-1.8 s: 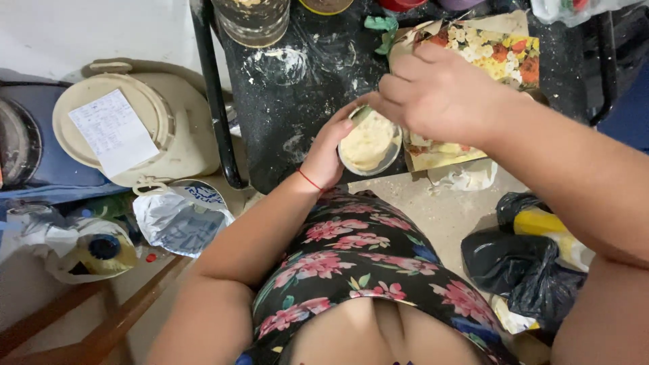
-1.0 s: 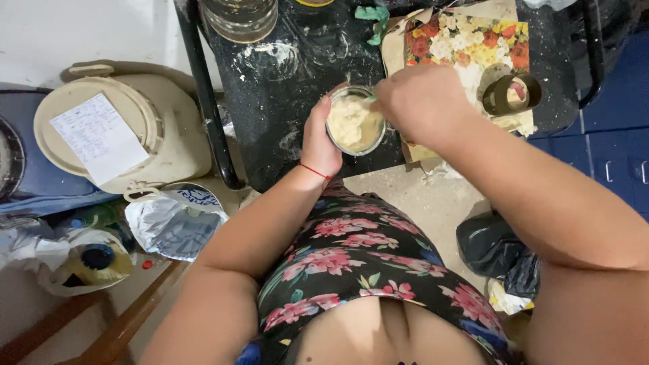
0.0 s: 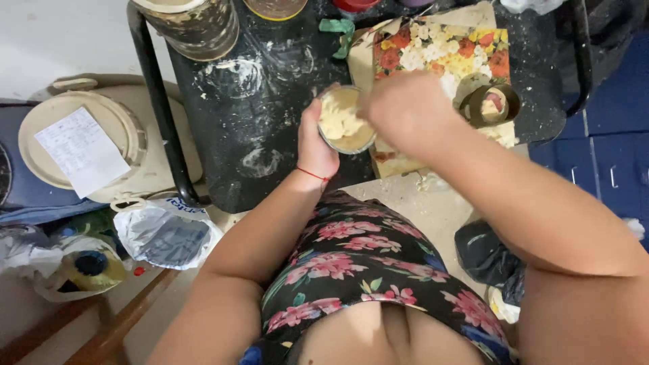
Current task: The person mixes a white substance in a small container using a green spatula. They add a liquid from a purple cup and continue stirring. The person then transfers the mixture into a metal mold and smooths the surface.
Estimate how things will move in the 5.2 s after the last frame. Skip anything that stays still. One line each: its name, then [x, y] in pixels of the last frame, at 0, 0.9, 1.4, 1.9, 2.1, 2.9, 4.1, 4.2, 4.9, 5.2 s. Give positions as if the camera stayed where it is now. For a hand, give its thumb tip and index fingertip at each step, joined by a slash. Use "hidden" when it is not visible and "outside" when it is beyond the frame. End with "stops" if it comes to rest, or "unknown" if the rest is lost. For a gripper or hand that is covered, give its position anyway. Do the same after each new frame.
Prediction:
small grey mixing bowl: [347, 120] [374, 123] [362, 129] [378, 124] [384, 112] [424, 127] [408, 134] [410, 138] [442, 137] [419, 123]
green spatula: [359, 115] [385, 116] [381, 152] [407, 123] [434, 113] [450, 132] [455, 164] [455, 148] [439, 110] [450, 129]
left hand: [318, 101]/[335, 84] [349, 102]/[362, 89] [334, 110]/[350, 96] [352, 103]/[365, 93] [355, 98]/[374, 88] [397, 106]/[407, 94] [370, 113]/[398, 108] [370, 112]/[406, 110] [420, 119]/[442, 106] [407, 112]/[396, 105]
right hand: [378, 105]/[386, 118] [421, 119]/[426, 131] [398, 151]/[407, 156] [421, 122]/[437, 134] [454, 121]/[456, 120] [472, 133]/[464, 134] [467, 160]/[452, 155] [478, 139]/[471, 137] [479, 90]/[452, 92] [479, 138]/[486, 137]

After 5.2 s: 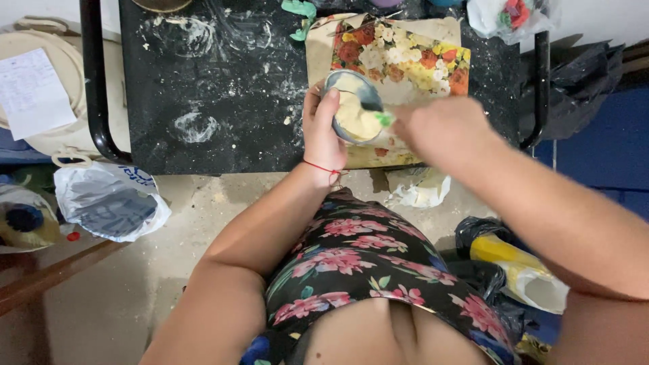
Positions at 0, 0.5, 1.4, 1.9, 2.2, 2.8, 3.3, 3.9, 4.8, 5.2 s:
small grey mixing bowl: [354, 107] [359, 111] [385, 126] [388, 125] [399, 132] [403, 131] [407, 131] [408, 128] [435, 127] [427, 125]
green spatula: [381, 118] [374, 128] [396, 120] [401, 137] [418, 119] [436, 115] [432, 120] [444, 121] [468, 143] [510, 138]
left hand: [340, 92]/[334, 86] [333, 91]/[343, 77] [365, 101]/[379, 91] [371, 97]/[387, 92] [381, 99]/[394, 98] [385, 100]/[404, 101] [390, 100]/[408, 101] [389, 100]/[405, 99] [422, 97]/[430, 93] [407, 104]/[416, 95]
right hand: [407, 131]/[416, 133] [401, 125]/[401, 142] [423, 124]/[432, 140] [443, 130]/[450, 142] [450, 129]/[449, 146] [472, 112]/[467, 133] [458, 117]/[457, 133] [465, 123]/[469, 135] [490, 156]/[485, 148] [528, 149]/[521, 145]

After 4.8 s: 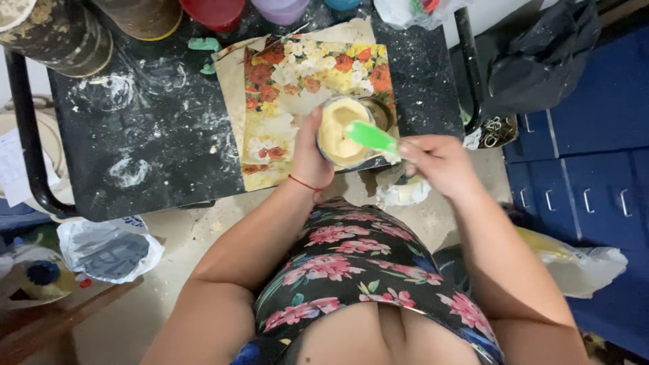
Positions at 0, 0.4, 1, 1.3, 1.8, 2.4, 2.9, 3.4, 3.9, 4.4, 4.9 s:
small grey mixing bowl: [346, 132] [340, 131] [349, 143] [322, 139] [317, 136] [334, 112] [301, 120] [329, 122] [335, 111] [334, 100] [309, 99]
green spatula: [381, 141] [420, 128] [335, 117] [344, 122] [322, 109] [358, 139] [389, 111] [379, 112] [364, 113] [370, 119] [387, 113]
left hand: [319, 106]/[336, 99] [309, 115]/[325, 104] [323, 151]/[340, 116] [304, 130]/[304, 118] [291, 120]/[304, 101] [297, 108]/[307, 92] [259, 123]/[287, 106] [293, 106]/[307, 92] [322, 98]/[316, 84] [296, 96]/[312, 81] [263, 100]/[290, 79]
right hand: [404, 150]/[400, 143] [438, 137]/[433, 134] [366, 98]/[346, 98] [371, 131]/[369, 124] [337, 98]/[331, 96] [367, 141]/[372, 152] [399, 119]/[400, 108] [391, 119]/[387, 105] [374, 111]/[378, 115] [376, 118]/[377, 133] [400, 119]/[400, 114]

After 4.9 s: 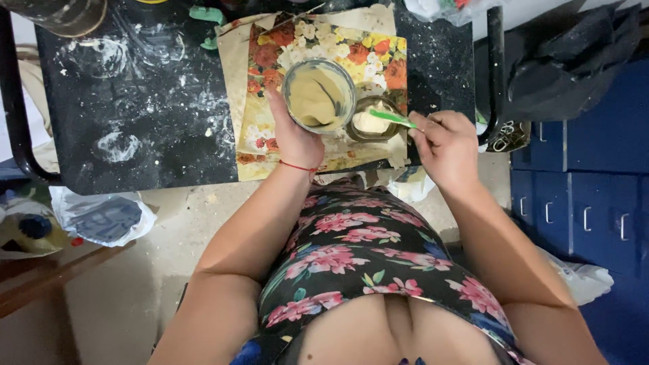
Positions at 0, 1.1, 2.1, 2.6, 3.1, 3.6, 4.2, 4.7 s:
small grey mixing bowl: [317, 95] [352, 112] [317, 101] [328, 102] [364, 110] [358, 120] [368, 132] [392, 117]
green spatula: [400, 120] [381, 121] [399, 121] [402, 118] [388, 114] [389, 129] [390, 107] [415, 80]
left hand: [269, 91]/[300, 70] [351, 103]/[343, 75] [273, 90]/[294, 71] [288, 88]/[301, 69] [334, 86]/[346, 77] [330, 86]/[345, 76] [373, 126]/[372, 97] [385, 102]/[392, 74]
right hand: [412, 129]/[412, 123] [387, 132]/[391, 127] [423, 125]/[408, 116] [422, 124]/[410, 116] [407, 128]/[402, 114] [409, 135]/[402, 136] [433, 132]/[415, 117] [462, 80]/[439, 60]

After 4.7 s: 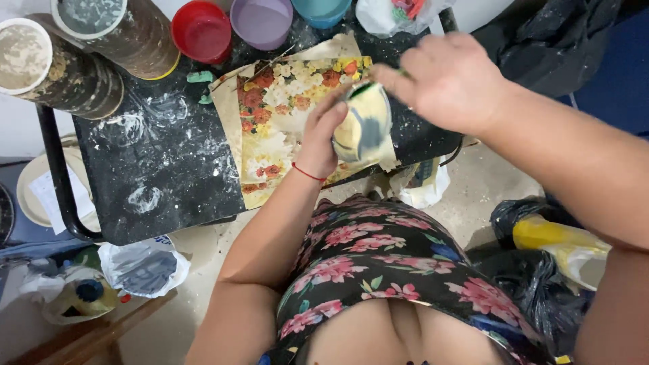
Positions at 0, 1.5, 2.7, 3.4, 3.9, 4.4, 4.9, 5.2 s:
small grey mixing bowl: [360, 122] [333, 115] [292, 105] [332, 121] [326, 124] [298, 118] [300, 144] [232, 172]
green spatula: [365, 85] [344, 128] [367, 131] [352, 119] [365, 130] [382, 132] [327, 142] [304, 164]
left hand: [347, 110]/[353, 86] [315, 101]/[316, 80] [263, 98]/[271, 85] [300, 105]/[319, 98] [334, 118]/[321, 93] [289, 120]/[284, 97] [270, 131]/[283, 120] [201, 171]/[216, 156]
right hand: [407, 75]/[379, 64] [371, 137]/[366, 129] [377, 141]/[380, 161] [378, 128]/[364, 116] [374, 143]/[370, 129] [394, 148]/[401, 169] [351, 143]/[332, 136] [329, 161]/[309, 159]

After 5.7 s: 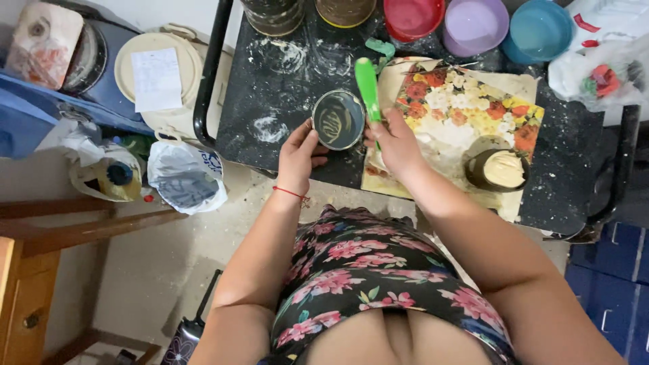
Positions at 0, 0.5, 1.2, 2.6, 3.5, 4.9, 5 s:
green spatula: [371, 99] [331, 102] [339, 102] stops
left hand: [314, 133]/[311, 122] [325, 166]/[323, 156] [475, 164]/[464, 155] [479, 161]/[464, 156] [485, 160]/[467, 155] stops
right hand: [375, 124]/[377, 113] [379, 129]/[372, 118] [534, 182]/[529, 177] [512, 184]/[505, 181] [520, 181]/[514, 181] stops

